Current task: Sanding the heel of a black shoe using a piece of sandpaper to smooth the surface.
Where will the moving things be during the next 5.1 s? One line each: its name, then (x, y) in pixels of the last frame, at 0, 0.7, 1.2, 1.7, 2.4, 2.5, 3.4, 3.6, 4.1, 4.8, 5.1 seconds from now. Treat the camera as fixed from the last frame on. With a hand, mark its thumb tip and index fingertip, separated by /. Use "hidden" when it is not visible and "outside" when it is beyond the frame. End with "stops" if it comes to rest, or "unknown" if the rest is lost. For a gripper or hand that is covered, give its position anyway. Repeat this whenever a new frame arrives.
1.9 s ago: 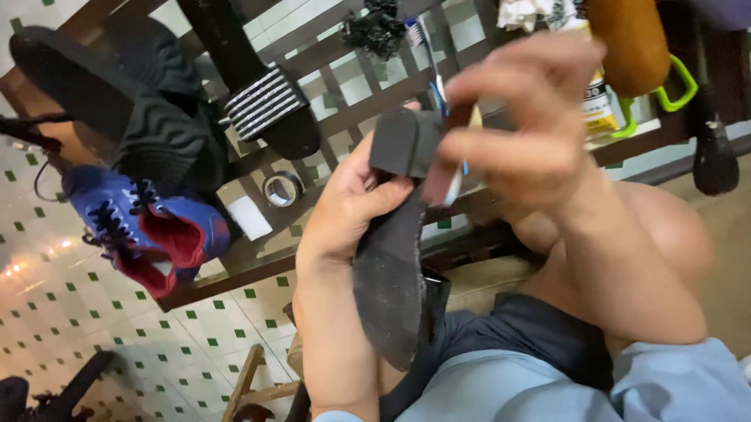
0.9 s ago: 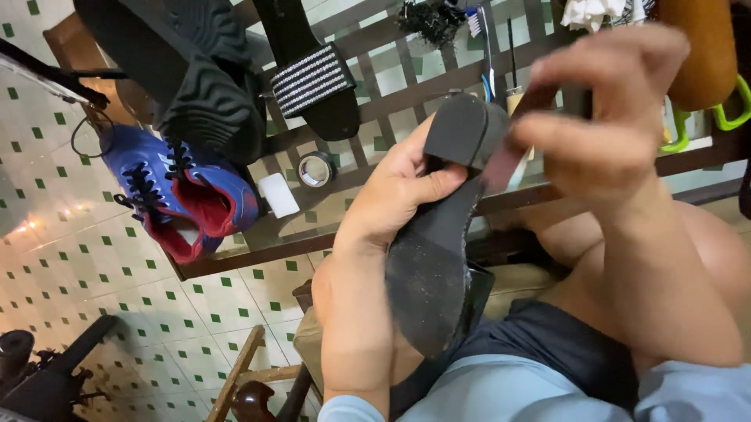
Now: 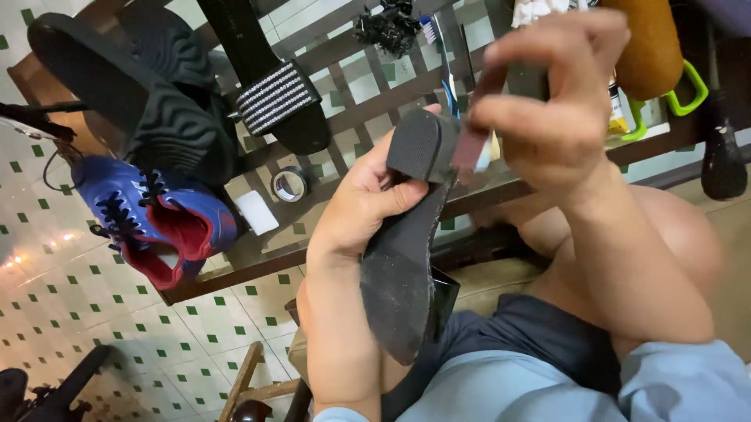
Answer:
black heeled sandal with striped strap: (407, 232) (403, 237) (416, 241) (443, 239) (407, 160) (408, 160) (417, 230) (417, 229) (416, 229) stops
reddish-brown sandpaper strip: (480, 117) (449, 169) (489, 120) (482, 117) (513, 118) (513, 118) (472, 158) (464, 162) (479, 126) (483, 137) (473, 156)
left hand: (429, 193)/(432, 117) (428, 194)/(432, 117) (436, 214)/(448, 120) (445, 243)/(466, 199) (421, 182)/(396, 102) (427, 179)/(403, 107) (422, 138)/(458, 158) (426, 142)/(450, 164) (425, 142)/(448, 163) (416, 139)/(439, 159) (414, 141)/(442, 161)
right hand: (475, 120)/(473, 112) (435, 169)/(443, 170) (490, 121)/(480, 134) (498, 113)/(475, 122) (502, 116)/(497, 123) (494, 122)/(497, 123) (442, 159)/(476, 152) (426, 183)/(458, 167) (473, 118)/(473, 118) (447, 179)/(478, 145) (433, 201)/(474, 162)

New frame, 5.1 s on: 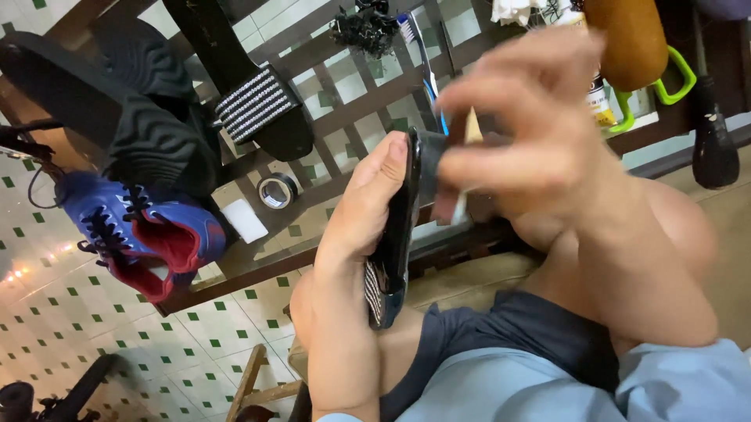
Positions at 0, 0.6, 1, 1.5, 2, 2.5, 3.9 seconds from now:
black heeled sandal with striped strap: (399, 229) (396, 229) (398, 231) (406, 232) (425, 220) (425, 227) (419, 219)
reddish-brown sandpaper strip: (453, 158) (461, 147) (433, 176) (460, 135) (495, 167) (461, 175) (467, 192)
left hand: (394, 145)/(426, 163) (391, 139)/(418, 155) (392, 139)/(427, 154) (407, 151)/(425, 171) (404, 198)/(434, 173) (413, 211)/(416, 102) (415, 202)/(415, 104)
right hand: (416, 205)/(454, 165) (427, 167)/(462, 146) (420, 169)/(426, 179) (461, 138)/(455, 144) (499, 177)/(484, 169) (460, 171)/(452, 183) (421, 245)/(451, 202)

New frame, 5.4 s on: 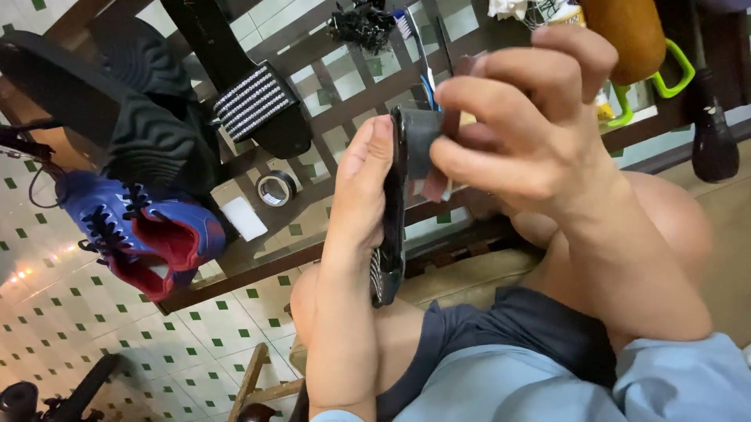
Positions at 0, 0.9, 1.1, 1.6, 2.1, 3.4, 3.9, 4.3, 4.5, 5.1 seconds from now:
black heeled sandal with striped strap: (394, 209) (412, 208) (415, 204) (411, 196) (416, 198) (408, 204) (405, 202) (410, 202) (409, 199) (411, 196)
reddish-brown sandpaper strip: (449, 129) (463, 116) (459, 81) (455, 99) (471, 74) (455, 104) (444, 100) (464, 76) (452, 106) (455, 122)
left hand: (378, 126)/(414, 130) (395, 127)/(420, 131) (400, 123)/(425, 127) (388, 110)/(419, 112) (397, 116)/(425, 118) stops
right hand: (399, 148)/(444, 137) (433, 126)/(461, 107) (437, 100)/(455, 75) (445, 114)/(451, 107) (459, 76)/(465, 69) (450, 101)/(449, 99) (437, 93)/(436, 97) (446, 84)/(454, 81) (423, 128)/(449, 114) (408, 154)/(454, 132)

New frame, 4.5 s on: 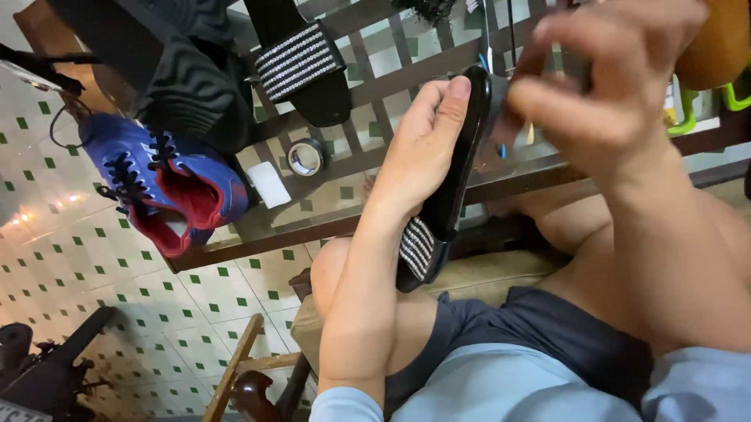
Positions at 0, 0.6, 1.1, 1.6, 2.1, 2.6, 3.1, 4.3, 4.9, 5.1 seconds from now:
black heeled sandal with striped strap: (454, 181) (457, 177) (455, 178) (455, 186) (458, 181) (462, 180) (464, 184) (464, 192) stops
reddish-brown sandpaper strip: (522, 84) (524, 102) (551, 65) (544, 84) (545, 100) (562, 57) (561, 93) (574, 70) (574, 60) (547, 90)
left hand: (458, 88)/(477, 102) (458, 86)/(483, 99) (462, 87)/(481, 92) (469, 89)/(493, 98) (468, 84)/(488, 97) (478, 81)/(498, 92) (478, 87)/(495, 102) (481, 96)/(497, 108) (481, 99)/(497, 108) (479, 91)/(498, 104)
right hand: (483, 105)/(518, 92) (465, 131)/(520, 113) (500, 76)/(538, 70) (530, 75)/(538, 77) (504, 110)/(538, 93) (508, 70)/(555, 50) (548, 84)/(547, 93) (516, 92)/(578, 70) (519, 77)/(577, 55) (495, 109)/(548, 93)

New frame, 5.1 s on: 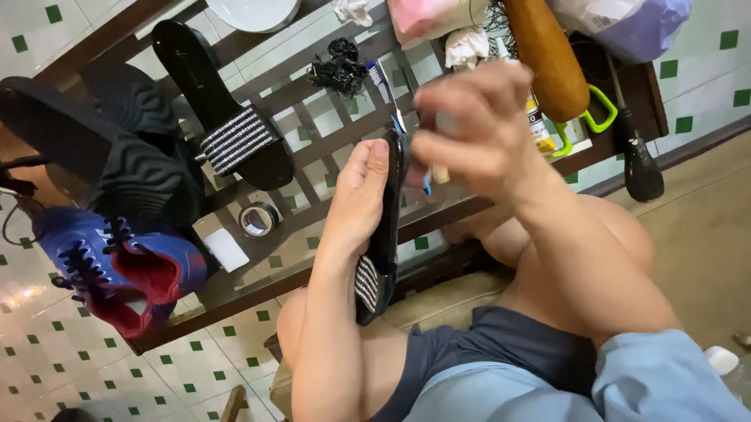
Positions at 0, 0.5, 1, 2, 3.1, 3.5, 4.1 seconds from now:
reddish-brown sandpaper strip: (422, 141) (424, 140) (428, 110) (432, 104) (418, 161) (426, 145) (416, 157)
right hand: (387, 160)/(425, 142) (392, 159)/(421, 140) (397, 127)/(425, 113) (409, 112)/(432, 109) (397, 192)/(412, 161) (405, 161)/(419, 144) (394, 192)/(414, 159)

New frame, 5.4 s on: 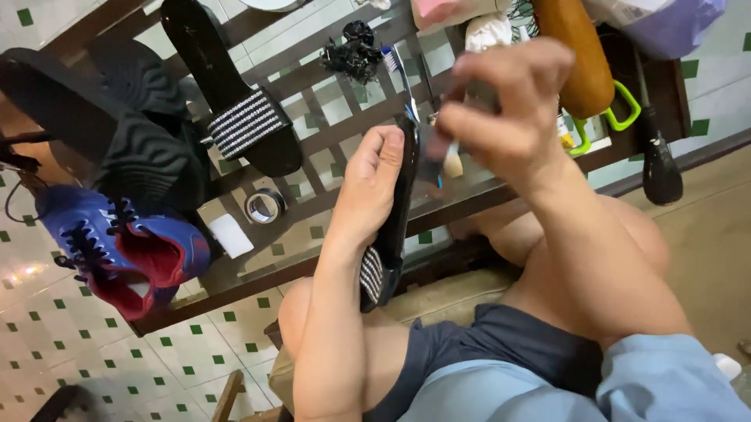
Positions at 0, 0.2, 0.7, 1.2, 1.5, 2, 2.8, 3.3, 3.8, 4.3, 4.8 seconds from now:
reddish-brown sandpaper strip: (448, 115) (441, 141) (454, 106) (447, 101) (448, 99) (444, 133) (460, 103) (461, 97) (452, 132) (458, 99) (456, 128)
left hand: (395, 137)/(412, 143) (390, 134)/(407, 138) (396, 140)/(410, 137) (397, 138)/(414, 138) (398, 138)/(416, 139) (399, 137)/(413, 134) (403, 140)/(421, 135) (413, 144)/(423, 133) (402, 137)/(412, 130) (414, 153)/(426, 135) (404, 141)/(414, 125)
right hand: (406, 136)/(447, 112) (407, 160)/(434, 145) (411, 132)/(445, 105) (406, 120)/(439, 102) (417, 112)/(440, 103) (444, 129)/(436, 134) (428, 128)/(456, 102) (434, 115)/(451, 103) (434, 146)/(445, 136) (436, 111)/(448, 104) (444, 139)/(448, 132)

